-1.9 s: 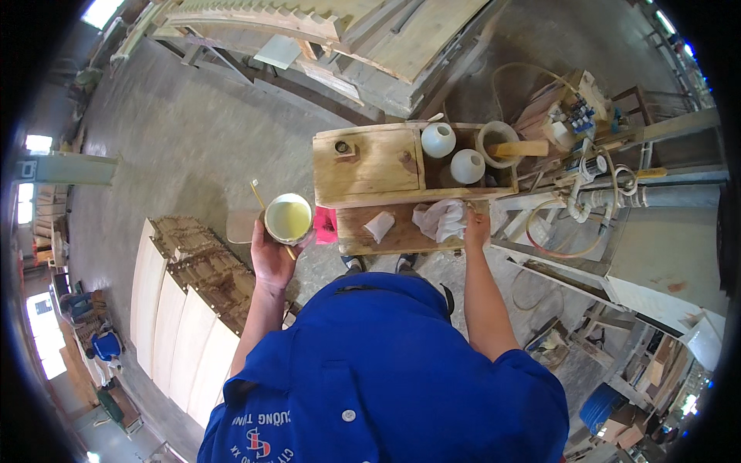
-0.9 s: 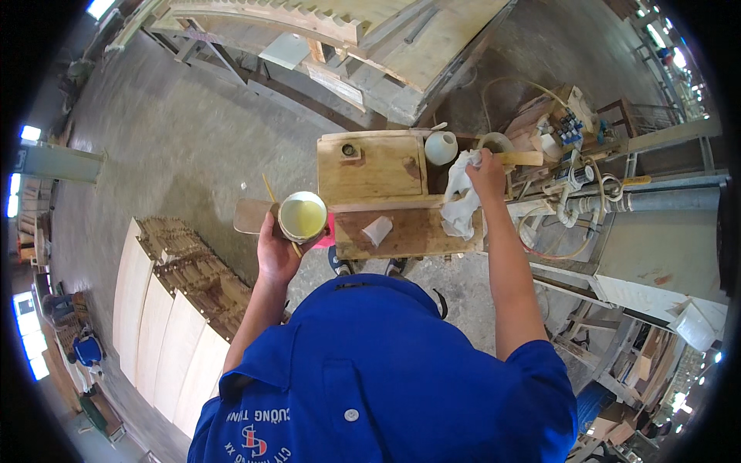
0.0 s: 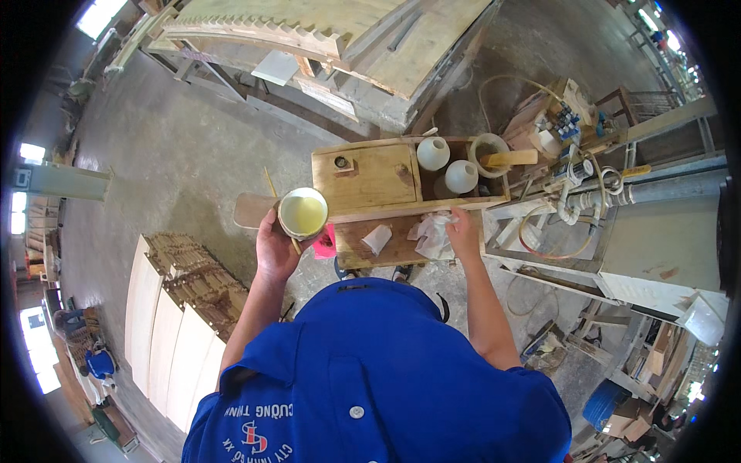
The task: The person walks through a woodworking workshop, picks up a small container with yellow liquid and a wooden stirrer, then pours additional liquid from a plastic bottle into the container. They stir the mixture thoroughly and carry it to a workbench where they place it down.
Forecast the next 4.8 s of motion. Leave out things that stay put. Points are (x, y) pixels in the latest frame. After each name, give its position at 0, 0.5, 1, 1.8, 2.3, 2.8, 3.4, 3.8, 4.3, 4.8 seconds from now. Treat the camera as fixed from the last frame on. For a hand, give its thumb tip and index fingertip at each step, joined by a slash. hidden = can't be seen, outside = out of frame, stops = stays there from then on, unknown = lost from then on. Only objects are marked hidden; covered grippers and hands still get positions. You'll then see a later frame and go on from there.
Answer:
small glue cup with thin stick and scraper: (302, 213) (278, 231) (295, 205) (312, 183) (312, 187) stops
white rag: (434, 235) (419, 244) stops
plastic bottle of amber liquid: (433, 153) (431, 153) (510, 118) (307, 153) (285, 160) (291, 159) stops
left hand: (274, 210)/(296, 196) (245, 233)/(265, 218) (260, 207)/(280, 194) (276, 181)/(299, 173) (276, 187)/(298, 178) stops
right hand: (446, 225)/(453, 205) (413, 152)/(454, 151) (529, 136)/(564, 108) (399, 132)/(318, 93) (375, 136)/(298, 97) (377, 130)/(305, 96) (380, 133)/(309, 99) stops

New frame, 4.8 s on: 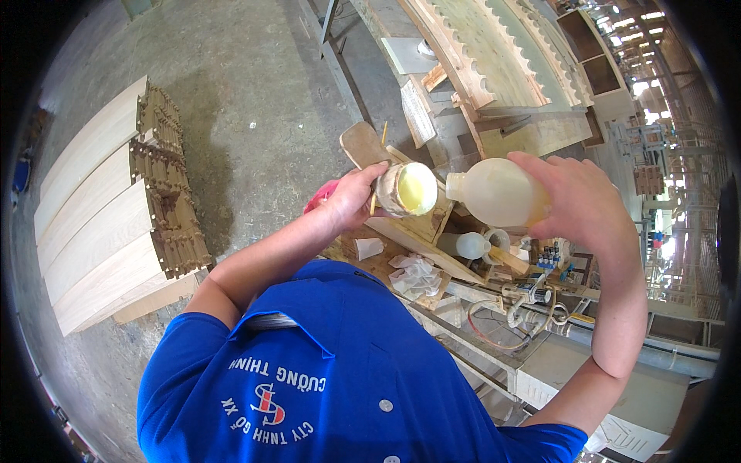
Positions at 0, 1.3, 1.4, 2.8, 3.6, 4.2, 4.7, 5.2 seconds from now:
small glue cup with thin stick and scraper: (410, 189) (413, 189) (412, 186) (408, 207) (412, 218) (428, 230) (434, 233) (430, 226)
plastic bottle of amber liquid: (501, 192) (502, 193) (501, 192) (487, 235) (471, 288) (465, 302) stops
left hand: (383, 163)/(399, 171) (386, 160)/(404, 170) (383, 157)/(403, 167) (384, 177)/(400, 186) (394, 188)/(407, 196) (417, 200)/(426, 210) (423, 201)/(435, 212) (420, 193)/(432, 205)
right hand: (547, 226)/(524, 159) (541, 235)/(522, 160) (540, 232)/(521, 158) (492, 267)/(487, 208) (498, 267)/(438, 291) (471, 303)/(446, 309) (474, 300)/(449, 313) (488, 292)/(432, 304)

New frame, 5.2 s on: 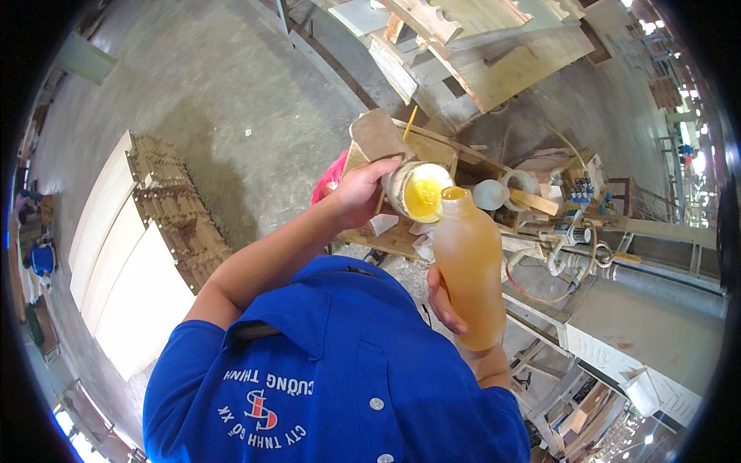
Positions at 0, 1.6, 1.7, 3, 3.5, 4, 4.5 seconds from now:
small glue cup with thin stick and scraper: (420, 191) (404, 186) (403, 186) (388, 197) (388, 184) (312, 184) (284, 187)
plastic bottle of amber liquid: (470, 266) (461, 218) (460, 217) (434, 218) (486, 237) (513, 166) (479, 163)
left hand: (397, 157)/(418, 166) (379, 157)/(397, 160) (379, 158)/(394, 160) (386, 180)/(387, 176) (363, 155)/(381, 157) (283, 171)/(306, 171) (255, 175)/(283, 172)
right hand: (499, 257)/(433, 281) (450, 248)/(489, 204) (450, 249)/(488, 204) (444, 257)/(458, 198) (478, 261)/(487, 214) (500, 163)/(527, 157) (463, 161)/(487, 170)

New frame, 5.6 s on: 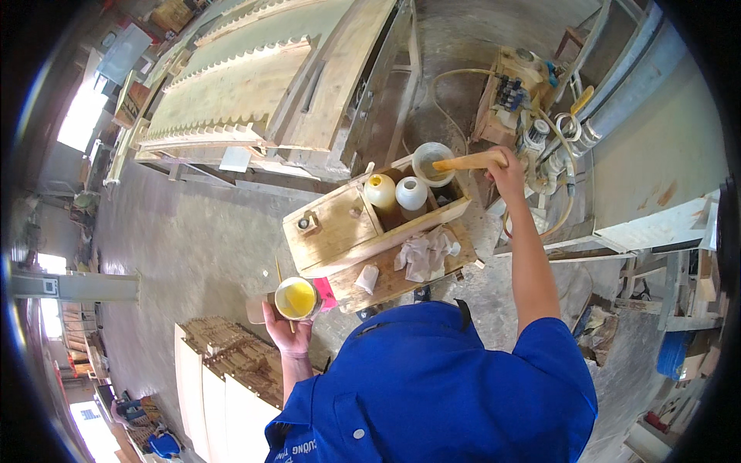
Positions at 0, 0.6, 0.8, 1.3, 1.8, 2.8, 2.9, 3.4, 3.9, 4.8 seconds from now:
small glue cup with thin stick and scraper: (296, 299) (287, 308) (285, 339) (291, 393) (325, 328) (363, 322) (360, 331) (394, 359) (465, 402) (487, 429)
flat wooden stirrer: (468, 162) (489, 255) (455, 262) (435, 266) (473, 207) (282, 439) (278, 445) outside outside outside
left hand: (264, 304)/(283, 286) (256, 312)/(275, 292) (256, 343)/(271, 323) (261, 399)/(274, 381) (293, 321)/(304, 302) (342, 299)/(362, 296) (342, 306)/(360, 305) (383, 340)/(397, 335) (456, 387)/(467, 379) (483, 416)/(493, 408)
right hand: (488, 158)/(488, 150) (504, 279)/(505, 276) (465, 282)/(467, 273) (441, 284)/(440, 279) (550, 234)/(545, 224) (277, 445)/(283, 406) (272, 455)/(276, 420) outside outside outside

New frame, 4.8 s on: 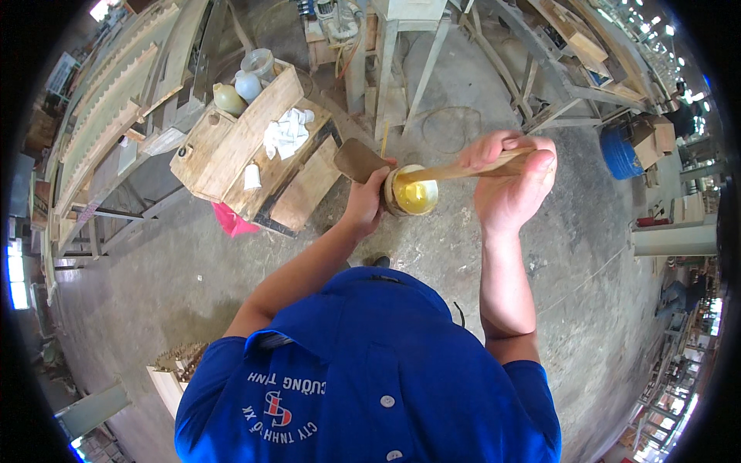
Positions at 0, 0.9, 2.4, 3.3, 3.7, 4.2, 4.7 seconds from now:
small glue cup with thin stick and scraper: (411, 190) (408, 191) (407, 184) (408, 180) (402, 189) (394, 191) (391, 199)
flat wooden stirrer: (461, 171) (457, 174) (462, 187) (473, 190) (451, 188) (450, 187) (472, 179)
right hand: (550, 162)/(507, 146) (545, 158)/(508, 149) (551, 181)/(511, 167) (554, 186)/(516, 171) (541, 178)/(501, 168) (528, 181)/(499, 169) (487, 149)/(479, 159)

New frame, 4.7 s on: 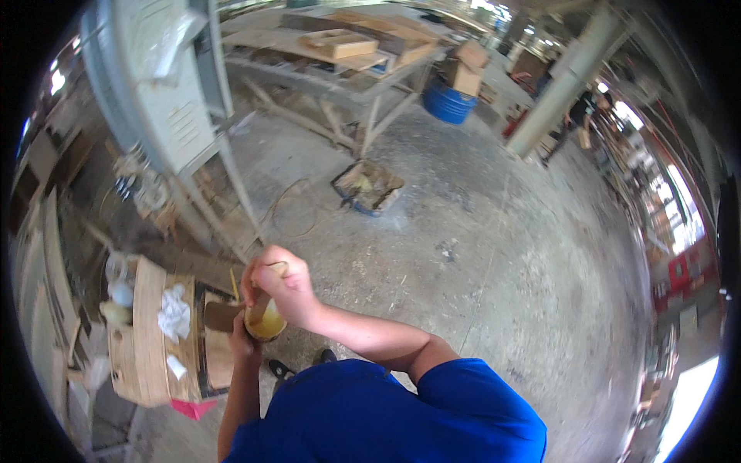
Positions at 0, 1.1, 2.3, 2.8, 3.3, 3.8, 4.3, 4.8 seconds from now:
small glue cup with thin stick and scraper: (265, 323) (250, 314) (270, 323) (264, 324) (263, 322) (261, 322) (261, 323) (255, 325)
flat wooden stirrer: (263, 299) (284, 287) (260, 315) (261, 318) (255, 310) (249, 326) (251, 306) (254, 323)
left hand: (242, 312)/(248, 302) (229, 302)/(240, 292) (241, 313)/(246, 304) (239, 314)/(247, 306) (235, 313)/(241, 305) stops
right hand: (255, 268)/(258, 279) (268, 261)/(271, 272) (295, 282)/(276, 286) (290, 284)/(271, 290) (290, 269)/(270, 279) (271, 277)/(262, 287) (275, 271)/(268, 279) (283, 268)/(267, 280)

